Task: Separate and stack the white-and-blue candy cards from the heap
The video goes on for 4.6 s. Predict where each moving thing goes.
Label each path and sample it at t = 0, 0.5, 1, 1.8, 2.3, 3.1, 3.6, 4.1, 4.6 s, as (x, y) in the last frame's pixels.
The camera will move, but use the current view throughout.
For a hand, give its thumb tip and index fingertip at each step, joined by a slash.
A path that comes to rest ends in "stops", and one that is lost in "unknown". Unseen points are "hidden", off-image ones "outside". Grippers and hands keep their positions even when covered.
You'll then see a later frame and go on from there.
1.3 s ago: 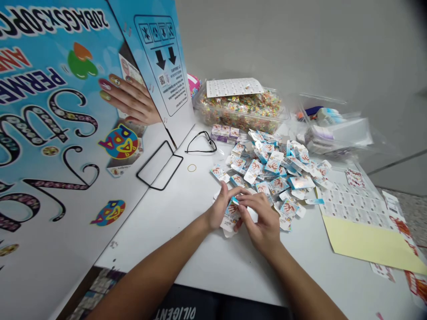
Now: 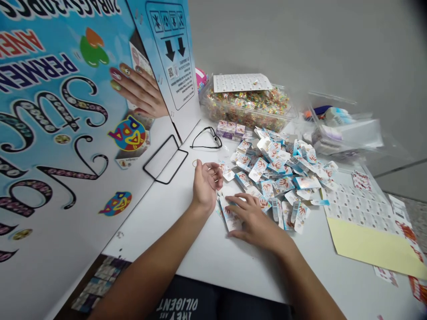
white-and-blue candy card box: (233, 213) (254, 190) (245, 208) (242, 202) (238, 210) (240, 210) hidden hidden hidden
white-and-blue candy card box: hidden (232, 213) hidden hidden hidden hidden (234, 206) (238, 201) (237, 196)
left hand: (198, 158)/(216, 167) (230, 168)/(233, 189) (251, 199)/(257, 211) (240, 187)/(250, 203) (235, 173)/(259, 198) (233, 171)/(252, 187) (200, 155)/(219, 164) (207, 154)/(224, 171) (246, 183)/(249, 194)
right hand: (229, 232)/(226, 210) (270, 207)/(269, 202) (263, 221)/(261, 206) (242, 209)/(248, 197) (247, 207)/(243, 202) (251, 198)/(253, 192) (232, 227)/(225, 205) (245, 210)/(240, 211) (241, 221)/(235, 219)

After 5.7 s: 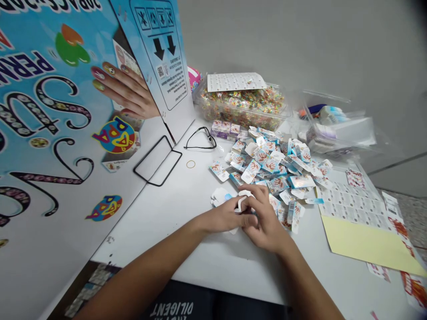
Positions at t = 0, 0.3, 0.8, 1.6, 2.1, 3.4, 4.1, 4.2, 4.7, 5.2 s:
white-and-blue candy card box: (242, 205) (243, 205) (238, 205) (241, 205) (236, 210) (238, 205) (239, 207) (236, 205) (272, 188) (291, 162)
left hand: (258, 218)/(252, 216) (260, 226)/(254, 215) (238, 189)/(246, 204) (241, 187)/(247, 193) (233, 182)/(247, 189) (229, 184)/(244, 186) (230, 184)/(248, 190) (228, 182)/(246, 189) (207, 166)/(223, 171) (200, 160)/(220, 167)
right hand: (242, 217)/(243, 216) (242, 221)/(241, 215) (239, 213)/(240, 210) (246, 206)/(254, 197) (243, 205)/(246, 192) (243, 204)/(237, 195) (244, 205)/(237, 196) (240, 208)/(235, 195) (272, 189)/(274, 179) (273, 185)/(277, 174)

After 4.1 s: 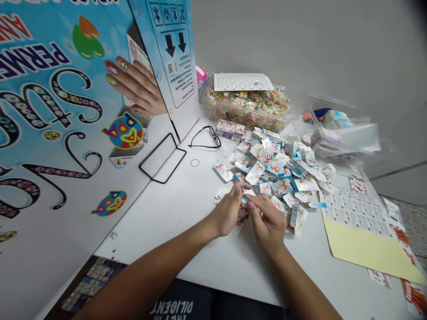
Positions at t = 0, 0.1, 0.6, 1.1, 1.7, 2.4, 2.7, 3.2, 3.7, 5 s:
white-and-blue candy card box: (243, 208) (241, 205) (276, 190) (297, 165) (293, 171) stops
white-and-blue candy card box: hidden hidden (233, 211) (233, 211) (230, 207) (232, 203) (237, 198) (247, 204) (243, 194) (240, 208)
left hand: (237, 184)/(253, 191) (235, 182)/(251, 190) (214, 166)/(228, 171) (207, 159)/(226, 167) (204, 157)/(224, 168) (221, 163)/(234, 185) (219, 162)/(231, 180) (243, 176)/(237, 176) (250, 187)/(244, 181) (248, 198)/(253, 205)
right hand: (249, 206)/(243, 196) (245, 209)/(242, 196) (278, 191)/(281, 181) (279, 187)/(283, 176) (230, 225)/(229, 214) (233, 219)/(237, 224) (238, 211)/(238, 218) (252, 208)/(249, 207) (247, 213)/(242, 208) (238, 219)/(241, 197)

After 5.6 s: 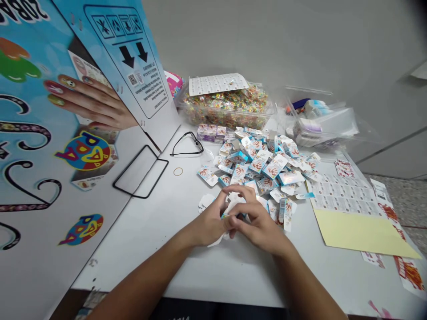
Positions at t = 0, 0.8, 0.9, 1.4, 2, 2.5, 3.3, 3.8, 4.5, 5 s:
white-and-blue candy card box: (230, 210) (225, 210) (224, 211) (220, 211) (222, 212) (225, 210) (229, 207) (229, 210) (225, 207) hidden
left hand: (236, 214)/(238, 187) (224, 191)/(238, 199) (224, 195)/(235, 200) (220, 196)/(227, 200) (212, 188)/(234, 195) (219, 193)/(236, 197) (241, 216)/(237, 194) (240, 216)/(240, 199) (238, 214)/(234, 188) (190, 170)/(195, 171)
right hand: (227, 223)/(230, 230) (233, 210)/(228, 206) (232, 211)/(231, 202) (225, 215)/(221, 207) (229, 211)/(226, 210) (231, 207)/(231, 206) (238, 201)/(237, 199) (237, 206)/(234, 206) (234, 204)/(231, 201) (229, 211)/(229, 204)

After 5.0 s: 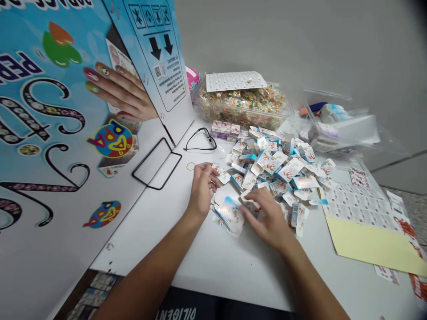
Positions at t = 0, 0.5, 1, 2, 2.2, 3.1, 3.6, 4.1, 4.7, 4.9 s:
white-and-blue candy card box: (230, 211) (226, 208) (246, 194) (245, 204) (240, 204) (238, 217) (234, 214) hidden hidden hidden
white-and-blue candy card box: hidden hidden hidden hidden hidden hidden hidden (232, 213) (230, 199) (244, 200)
left hand: (210, 165)/(213, 167) (217, 168)/(218, 171) (227, 175)/(226, 171) (258, 212)/(247, 210) (246, 194)/(240, 208) (223, 183)/(255, 192) (223, 180)/(249, 189) (189, 169)/(216, 173) (191, 167)/(205, 172) (207, 170)/(208, 175)
right hand: (244, 209)/(245, 203) (226, 223)/(230, 215) (243, 205)/(249, 198) (249, 217)/(246, 210) (246, 212)/(248, 197) (246, 207)/(242, 205) (239, 214)/(234, 204) (272, 190)/(270, 184) (234, 211)/(234, 203) (243, 203)/(242, 195)

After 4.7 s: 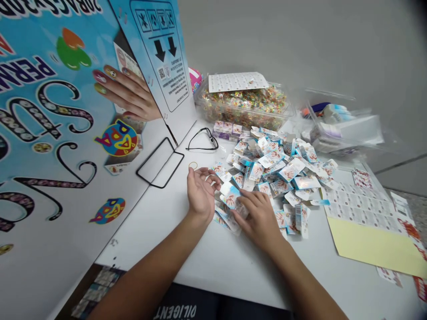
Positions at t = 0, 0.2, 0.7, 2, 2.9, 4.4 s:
white-and-blue candy card box: (232, 197) (245, 198) (232, 198) (248, 208) (249, 215) hidden
white-and-blue candy card box: hidden hidden hidden (224, 197) (224, 197) (227, 206)
left hand: (193, 166)/(207, 171) (209, 169)/(210, 174) (209, 170)/(212, 174) (249, 189)/(255, 209) (244, 185)/(262, 206) (208, 165)/(216, 174)
right hand: (235, 209)/(235, 202) (244, 202)/(243, 194) (233, 212)/(235, 201) (253, 205)/(252, 190) (256, 202)/(248, 202) (226, 217)/(229, 214)

